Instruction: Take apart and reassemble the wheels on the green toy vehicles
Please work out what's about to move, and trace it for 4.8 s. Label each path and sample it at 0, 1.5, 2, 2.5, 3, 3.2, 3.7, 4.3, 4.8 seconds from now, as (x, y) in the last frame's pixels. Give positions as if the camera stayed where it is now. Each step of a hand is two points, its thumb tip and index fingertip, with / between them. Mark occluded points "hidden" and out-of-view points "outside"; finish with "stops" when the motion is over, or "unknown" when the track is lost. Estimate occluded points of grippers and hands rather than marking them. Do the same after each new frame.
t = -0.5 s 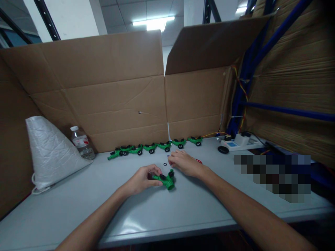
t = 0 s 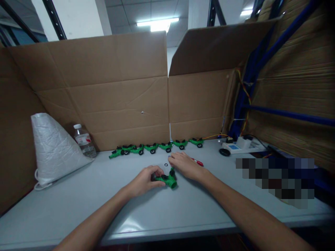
left hand: (167, 185)/(165, 177) (166, 185)/(165, 176) (163, 181)/(160, 177) (163, 180)/(160, 177) (164, 181)/(161, 177) (165, 180)/(163, 176) (164, 178)/(162, 178) (164, 178)/(161, 178) (162, 176)/(160, 177)
right hand: (174, 163)/(172, 166) (165, 164)/(166, 166) (160, 174)/(162, 175) (162, 173)/(165, 174) stops

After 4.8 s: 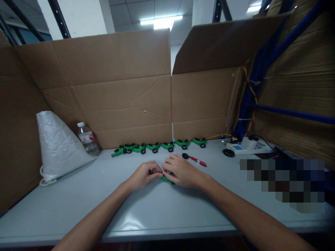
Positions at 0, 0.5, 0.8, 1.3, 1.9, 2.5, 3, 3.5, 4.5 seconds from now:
small purple-handled screwdriver: hidden (176, 160) (176, 160) (175, 159) (178, 148) (169, 156) (168, 157) (167, 156) (164, 158)
left hand: (164, 175)/(161, 176) (163, 174)/(162, 172) (164, 174)/(164, 172) (165, 173)/(165, 173) (165, 171)/(165, 172) (169, 177)/(168, 177) stops
right hand: (164, 174)/(166, 175) (179, 149)/(175, 149) (182, 148)/(180, 149) (175, 159)/(175, 158) (176, 146)/(176, 144) (169, 155)/(167, 150) (166, 157)/(166, 152) (166, 153)/(162, 154) (161, 159)/(163, 157)

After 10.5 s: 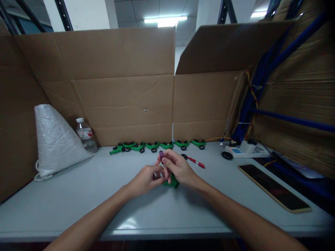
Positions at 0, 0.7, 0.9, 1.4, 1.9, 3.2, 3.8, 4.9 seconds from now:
green plastic Y-shaped toy body with black knobs: (171, 182) (171, 181) (171, 182) (171, 182) (170, 181) (171, 182) (171, 183) (165, 178)
small purple-handled screwdriver: (162, 159) (162, 159) (161, 160) (162, 160) (164, 159) (163, 159) (164, 160) (180, 156)
left hand: (167, 179)/(166, 181) (167, 179)/(167, 182) (167, 179)/(167, 182) (167, 179)/(167, 182) (167, 179)/(167, 182) (167, 179)/(168, 182) (167, 180)/(167, 181) (170, 190)/(166, 174)
right hand: (162, 159)/(160, 162) (163, 158)/(159, 162) (160, 162)/(162, 162) (162, 160)/(159, 163) (160, 162)/(165, 162) (162, 161)/(160, 166) (159, 165)/(166, 166) (183, 159)/(181, 153)

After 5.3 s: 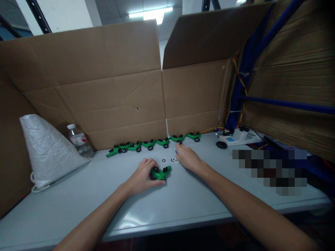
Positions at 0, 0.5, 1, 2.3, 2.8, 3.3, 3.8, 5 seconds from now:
green plastic Y-shaped toy body with black knobs: (160, 174) (156, 164) (149, 158) (150, 160) (152, 162) (153, 167) stops
left hand: (166, 184)/(161, 171) (161, 173)/(157, 160) (153, 165)/(149, 154) (149, 157)/(150, 151) (152, 161)/(154, 154) (154, 167)/(159, 158) stops
right hand: (180, 154)/(177, 148) (173, 150)/(174, 149) (170, 152)/(170, 154) (166, 161)/(164, 162) (166, 162)/(165, 163) (162, 156)/(163, 156) (162, 156)/(159, 154) (160, 158)/(159, 158)

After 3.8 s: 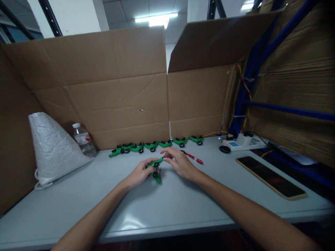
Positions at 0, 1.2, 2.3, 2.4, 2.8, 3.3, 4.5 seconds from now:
green plastic Y-shaped toy body with black knobs: (156, 169) (156, 170) (154, 170) (154, 170) (150, 173) stops
small black rubber O-ring: (163, 158) hidden hidden hidden (158, 164) (156, 163) hidden
left hand: (157, 169)/(162, 163) (159, 168)/(162, 161) (156, 173)/(162, 163) (157, 169)/(161, 163) (157, 162)/(155, 167) (155, 161)/(153, 166) (152, 156)/(155, 167)
right hand: (164, 158)/(161, 156) (162, 160)/(162, 160) (162, 163)/(160, 163) (162, 163)/(159, 162) (159, 167)/(156, 165) (159, 165)/(158, 162) (160, 167)/(151, 163)

